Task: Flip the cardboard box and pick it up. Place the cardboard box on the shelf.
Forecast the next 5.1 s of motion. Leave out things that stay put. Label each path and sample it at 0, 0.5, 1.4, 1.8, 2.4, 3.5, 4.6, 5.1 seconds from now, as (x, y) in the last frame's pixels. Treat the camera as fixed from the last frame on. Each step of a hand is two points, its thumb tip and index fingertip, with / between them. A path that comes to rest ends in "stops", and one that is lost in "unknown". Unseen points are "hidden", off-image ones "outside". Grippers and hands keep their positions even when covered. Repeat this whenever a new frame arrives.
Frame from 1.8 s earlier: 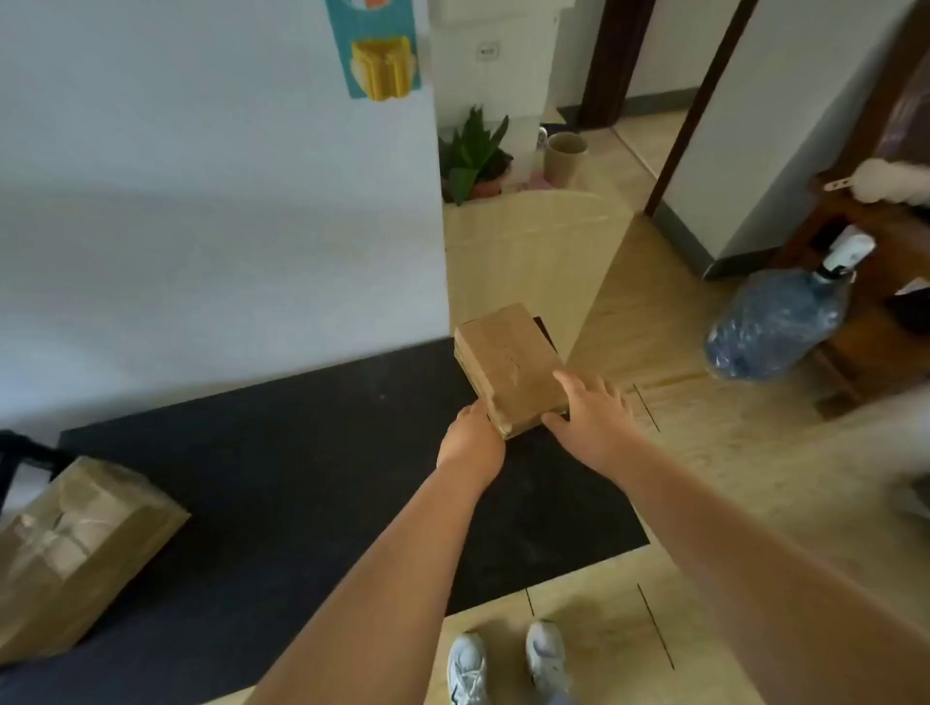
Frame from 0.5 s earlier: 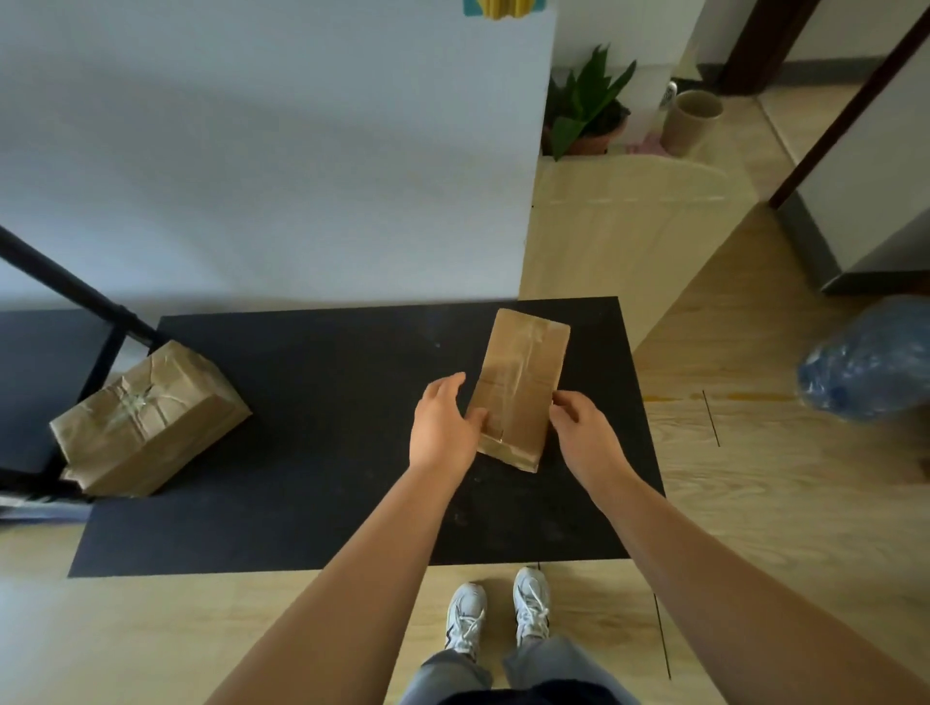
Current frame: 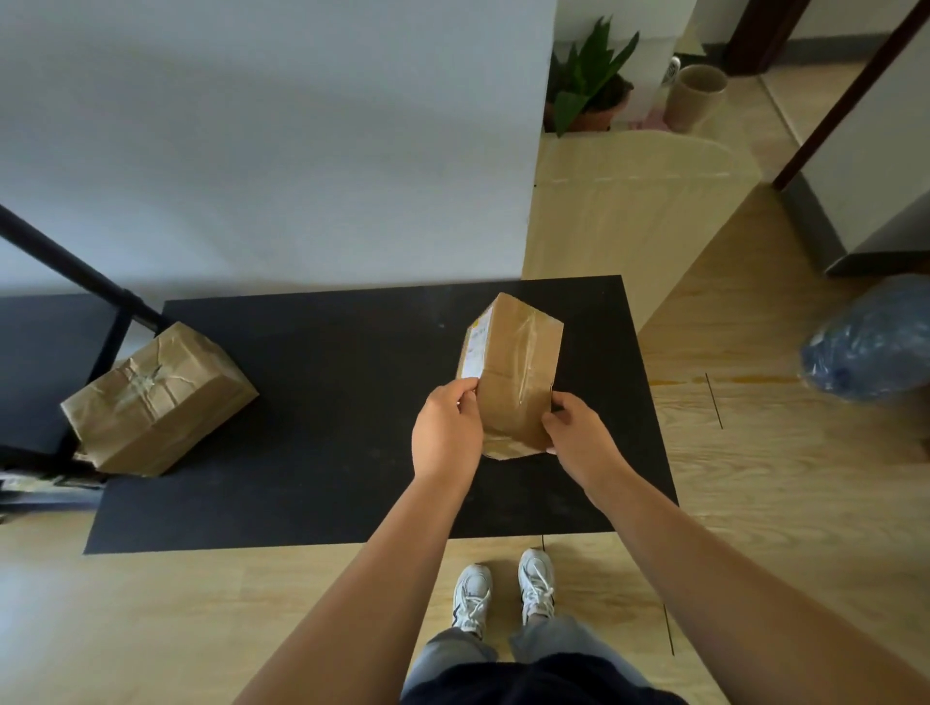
cardboard box with G155 shipping label: (511, 376) (515, 393) (533, 398) (526, 353) (543, 306) (496, 371) outside outside
left hand: (460, 387)/(466, 369) (488, 417)/(457, 385) (508, 421)/(490, 410) (483, 350)/(482, 358) (481, 355)/(445, 302) (459, 398)/(430, 365) outside outside
right hand: (548, 412)/(545, 395) (571, 417)/(576, 401) (556, 421)/(564, 417) (565, 369)/(569, 360) (596, 387)/(597, 327) (567, 393)/(553, 350) outside outside

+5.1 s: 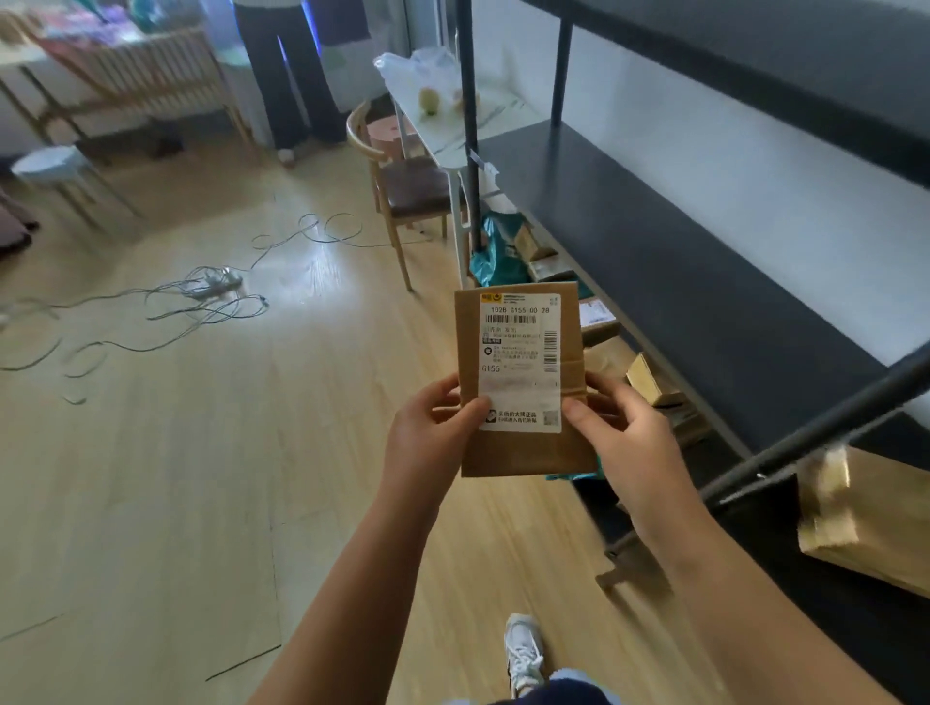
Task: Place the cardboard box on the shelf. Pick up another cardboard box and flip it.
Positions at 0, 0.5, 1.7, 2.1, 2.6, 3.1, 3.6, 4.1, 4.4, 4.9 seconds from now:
cardboard box with G155 shipping label: (523, 379) (461, 314) (516, 217) (552, 203) (575, 197) (572, 181) (555, 178) (555, 178) hidden hidden
left hand: (486, 391)/(473, 367) (392, 270)/(393, 257) (451, 121)/(455, 119) (480, 97)/(491, 98) (494, 110)/(514, 109) (494, 94)/(515, 82) (533, 151)/(562, 146) (570, 316)/(609, 324) (630, 410)/(681, 420) (837, 541)/(895, 553)
right hand: (566, 394)/(578, 369) (444, 259)/(453, 244) (475, 125)/(490, 131) (494, 109)/(513, 120) (507, 120)/(537, 128) (511, 115)/(539, 119) (526, 196)/(552, 206) (549, 360)/(586, 393) (602, 467)/(647, 512) (839, 638)/(909, 699)

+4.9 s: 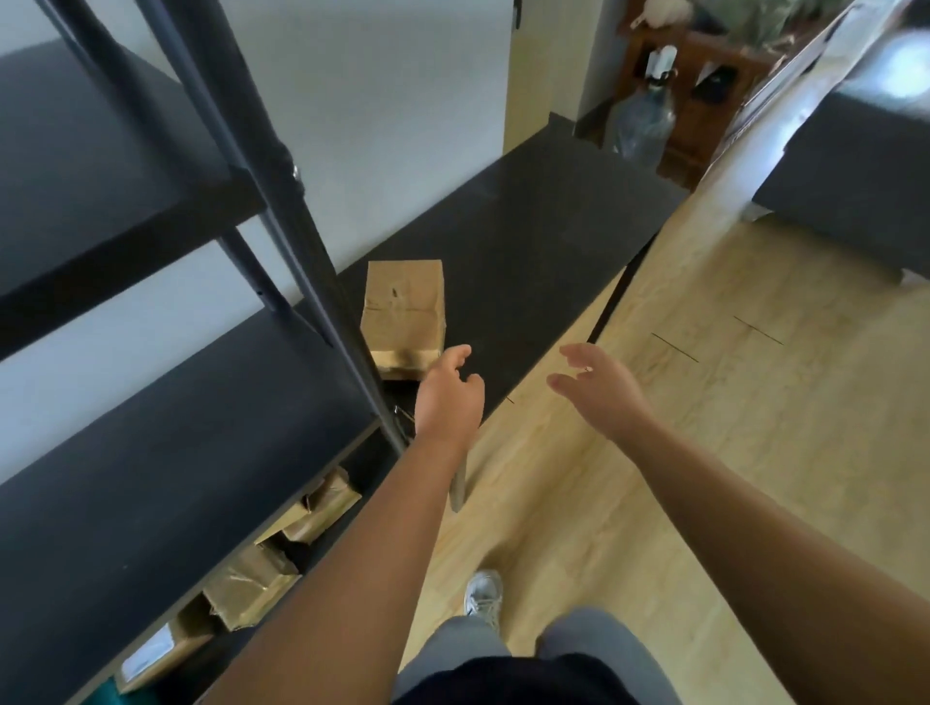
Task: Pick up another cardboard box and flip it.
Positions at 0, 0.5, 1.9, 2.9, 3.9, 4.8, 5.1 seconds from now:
cardboard box with N294 shipping label: (404, 317) (404, 317) (427, 317) (445, 291) (467, 290) (449, 134) (461, 75)
left hand: (471, 368)/(463, 335) (444, 303)/(435, 287) (412, 325)/(404, 318) (440, 286)/(423, 280) (461, 296)/(421, 305) (452, 116)/(395, 146) (464, 34)/(408, 68)
right hand: (549, 373)/(558, 340) (509, 292)/(503, 274) (463, 299)/(456, 296) (486, 273)/(468, 263) (495, 266)/(493, 258) (506, 72)/(488, 89) outside/(503, 1)

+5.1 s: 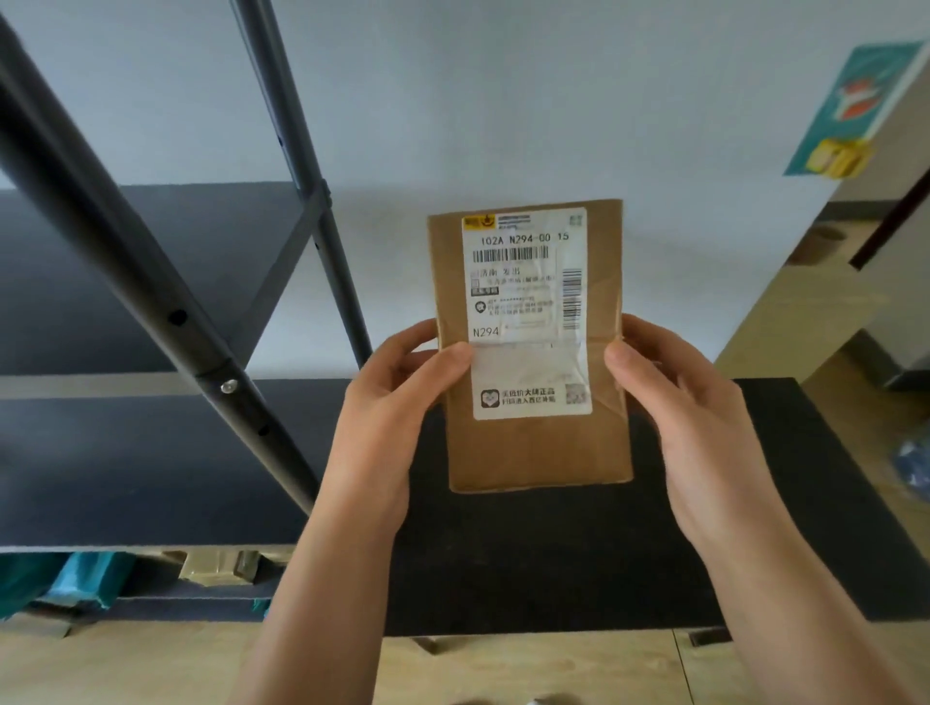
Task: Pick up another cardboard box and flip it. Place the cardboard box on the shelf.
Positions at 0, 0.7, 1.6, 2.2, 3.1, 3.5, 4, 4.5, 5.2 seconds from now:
cardboard box with N294 shipping label: (532, 347) (548, 317) (560, 352) (521, 458) outside outside outside outside outside
left hand: (476, 347)/(453, 327) (476, 347)/(450, 291) (487, 338)/(491, 341) (466, 463)/(438, 436) outside outside outside outside outside
right hand: (615, 354)/(596, 316) (641, 348)/(620, 290) (649, 345)/(620, 354) (583, 440)/(569, 428) outside outside outside outside outside

